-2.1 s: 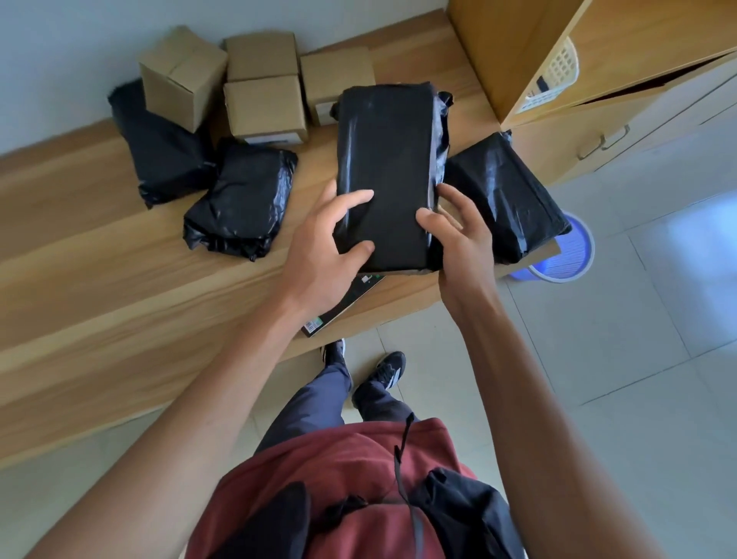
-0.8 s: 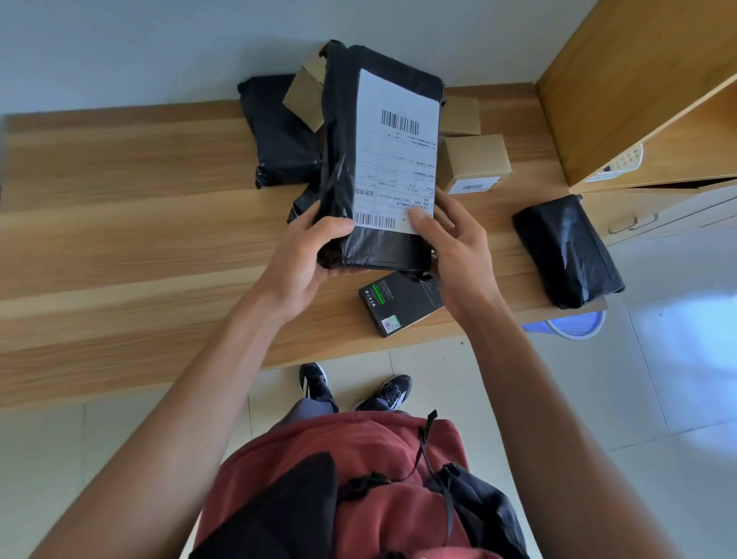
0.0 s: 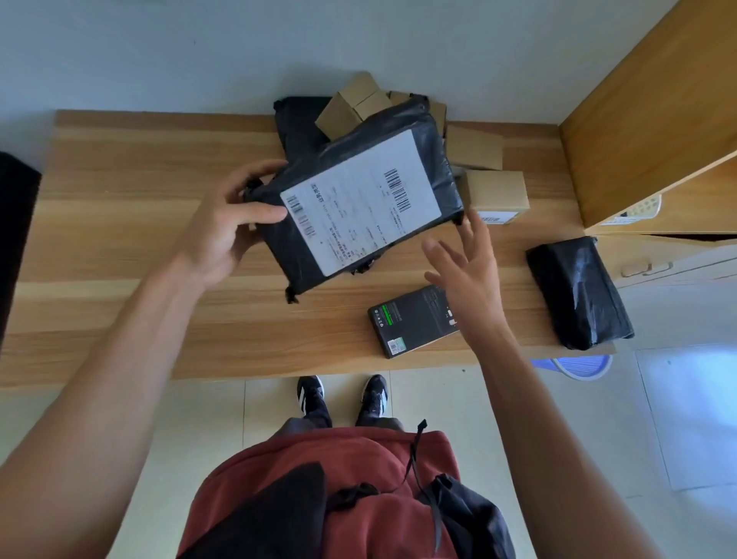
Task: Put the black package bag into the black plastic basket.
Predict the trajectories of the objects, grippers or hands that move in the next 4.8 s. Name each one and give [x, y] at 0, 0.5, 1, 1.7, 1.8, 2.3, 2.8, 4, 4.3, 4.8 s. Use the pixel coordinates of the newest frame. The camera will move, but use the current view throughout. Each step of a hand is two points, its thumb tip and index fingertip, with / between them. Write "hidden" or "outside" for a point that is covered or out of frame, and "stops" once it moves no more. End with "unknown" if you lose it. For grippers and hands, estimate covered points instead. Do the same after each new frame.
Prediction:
black package bag with white label: [357, 198] [357, 211] [350, 152] [345, 198] [344, 202] [199, 251] outside outside outside outside
left hand: [283, 217]/[290, 173] [279, 197]/[298, 178] [349, 208]/[325, 188] [334, 252]/[295, 224] [331, 252]/[296, 228] [188, 320]/[164, 284] outside outside outside outside
right hand: [427, 237]/[466, 206] [447, 222]/[427, 225] [384, 236]/[378, 235] [394, 234]/[399, 208] [389, 243]/[384, 218] [266, 276]/[246, 249] outside outside outside outside

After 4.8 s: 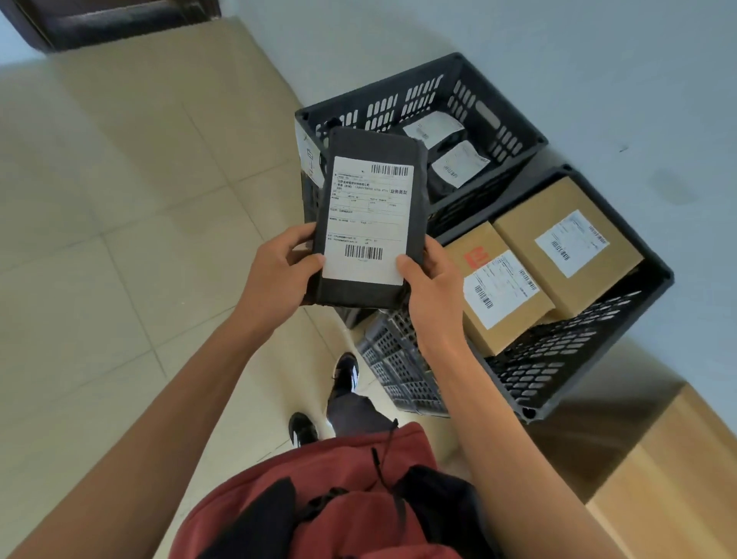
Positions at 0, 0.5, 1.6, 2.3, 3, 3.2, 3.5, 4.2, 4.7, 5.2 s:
black package bag with white label: [370, 218] [397, 90] [370, 138] [357, 154] [379, 141] [380, 140] [378, 141] [381, 141] [383, 117] [383, 117]
left hand: [315, 257]/[327, 224] [347, 140]/[356, 109] [367, 168]/[371, 163] [349, 169]/[364, 160] [364, 160]/[374, 158] [368, 159]/[375, 157] [366, 160]/[374, 157] [370, 158]/[379, 156] [385, 122]/[385, 127] [437, 122]/[453, 122]
right hand: [403, 258]/[405, 229] [423, 149]/[418, 124] [399, 177]/[386, 165] [387, 196]/[374, 183] [412, 176]/[398, 168] [413, 175]/[398, 168] [412, 173]/[400, 164] [408, 171]/[402, 166] [426, 158]/[425, 149] [479, 186]/[492, 173]

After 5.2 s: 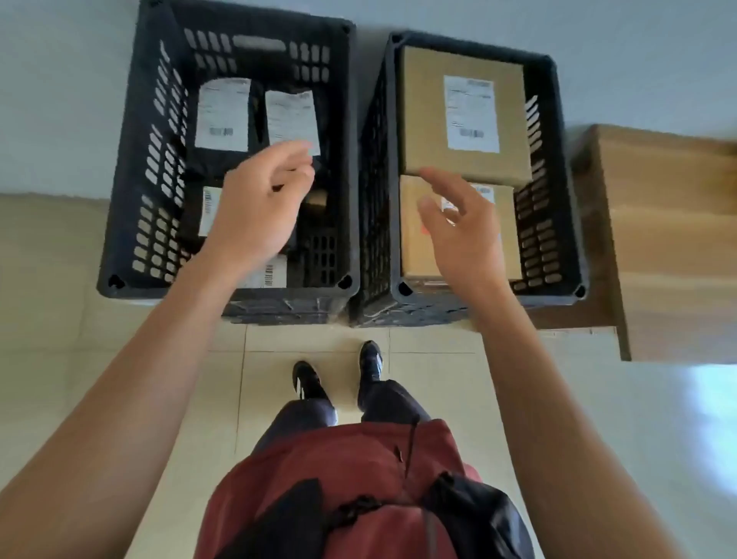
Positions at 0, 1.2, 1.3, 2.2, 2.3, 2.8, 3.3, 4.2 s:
left hand: [305, 167]/[311, 140] outside outside outside outside outside outside outside
right hand: [425, 195]/[418, 165] outside outside outside outside outside outside outside

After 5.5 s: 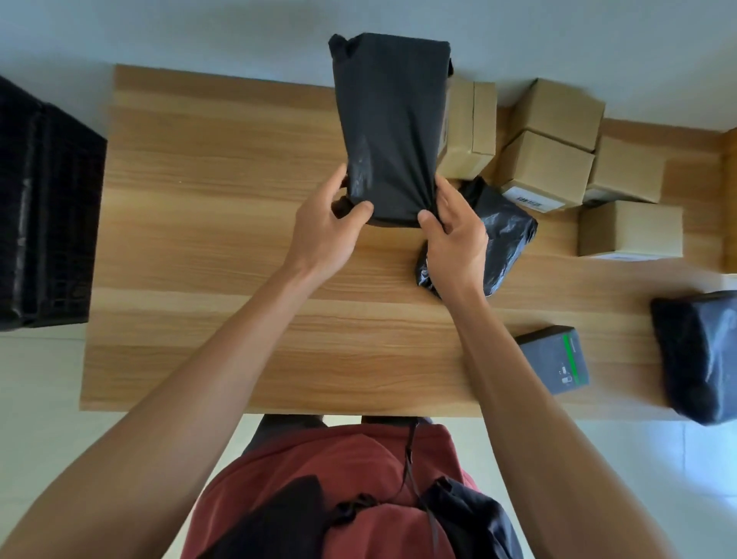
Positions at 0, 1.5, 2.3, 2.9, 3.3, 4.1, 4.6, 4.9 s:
black package bag with white label: [391, 129] [441, 1] [338, 76] [350, 90] [355, 104] outside outside outside
left hand: [368, 201]/[364, 157] [332, 196]/[286, 61] [263, 248]/[311, 175] [275, 272]/[275, 192] [319, 303]/[274, 222] outside outside outside
right hand: [426, 216]/[442, 177] [427, 198]/[515, 104] [457, 220]/[472, 152] [451, 245]/[477, 170] [429, 284]/[463, 187] outside outside outside

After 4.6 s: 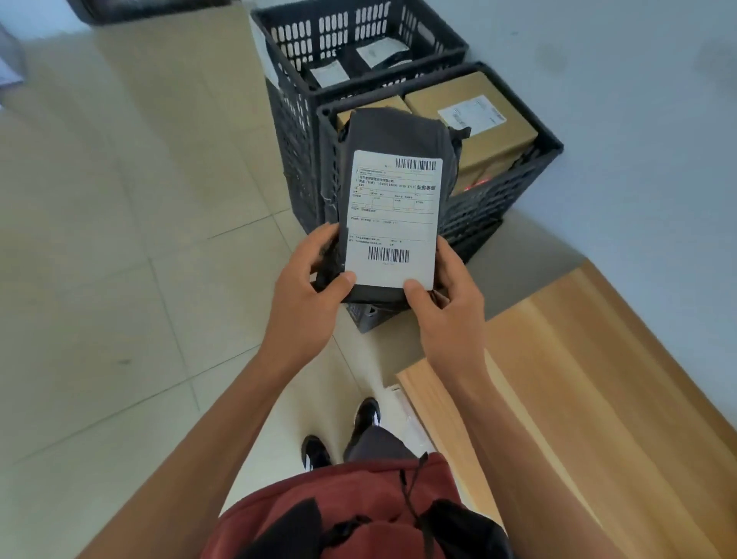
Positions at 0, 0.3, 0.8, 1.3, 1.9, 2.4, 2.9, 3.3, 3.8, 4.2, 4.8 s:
black package bag with white label: [394, 206] [355, 144] [304, 82] outside outside outside [293, 26] [293, 38] [293, 45] [293, 46] [296, 39]
left hand: [345, 275]/[336, 224] [318, 213]/[312, 166] [279, 140]/[273, 107] [223, 52]/[228, 26] [295, 3]/outside [303, 33]/[304, 31] [305, 46]/[307, 49] [313, 56]/[308, 72] [304, 63]/[308, 77] [304, 56]/[307, 78] [307, 57]/[308, 65]
right hand: [412, 282]/[428, 231] [378, 210]/[389, 166] [332, 139]/[334, 98] [281, 52]/[283, 13] [324, 19]/outside [331, 51]/[327, 25] [328, 71]/[319, 53] [323, 83]/[317, 69] [323, 87]/[311, 71] [322, 91]/[312, 76] [329, 77]/[321, 70]

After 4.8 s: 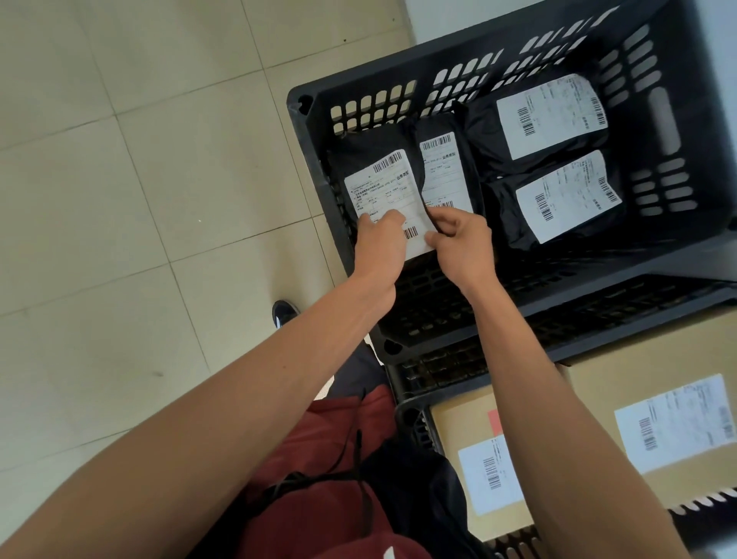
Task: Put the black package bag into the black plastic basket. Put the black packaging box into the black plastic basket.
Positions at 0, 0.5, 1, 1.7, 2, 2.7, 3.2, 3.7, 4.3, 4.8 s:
black package bag with white label: [382, 196] [452, 176] [499, 157] [478, 154] [510, 131] [555, 101] [555, 99] [543, 101] [543, 101] hidden
left hand: [398, 227]/[398, 215] [421, 232]/[411, 206] [431, 183]/[452, 163] [419, 161]/[436, 156] [438, 127]/[458, 103] [467, 135]/[494, 96] [459, 140]/[487, 114] [474, 184]/[524, 165] outside outside
right hand: [432, 238]/[421, 211] [480, 239]/[488, 208] [488, 231]/[514, 205] [449, 209]/[475, 195] [474, 184]/[501, 178] [516, 154]/[541, 144] [507, 160]/[527, 161] [497, 251]/[527, 254] outside outside

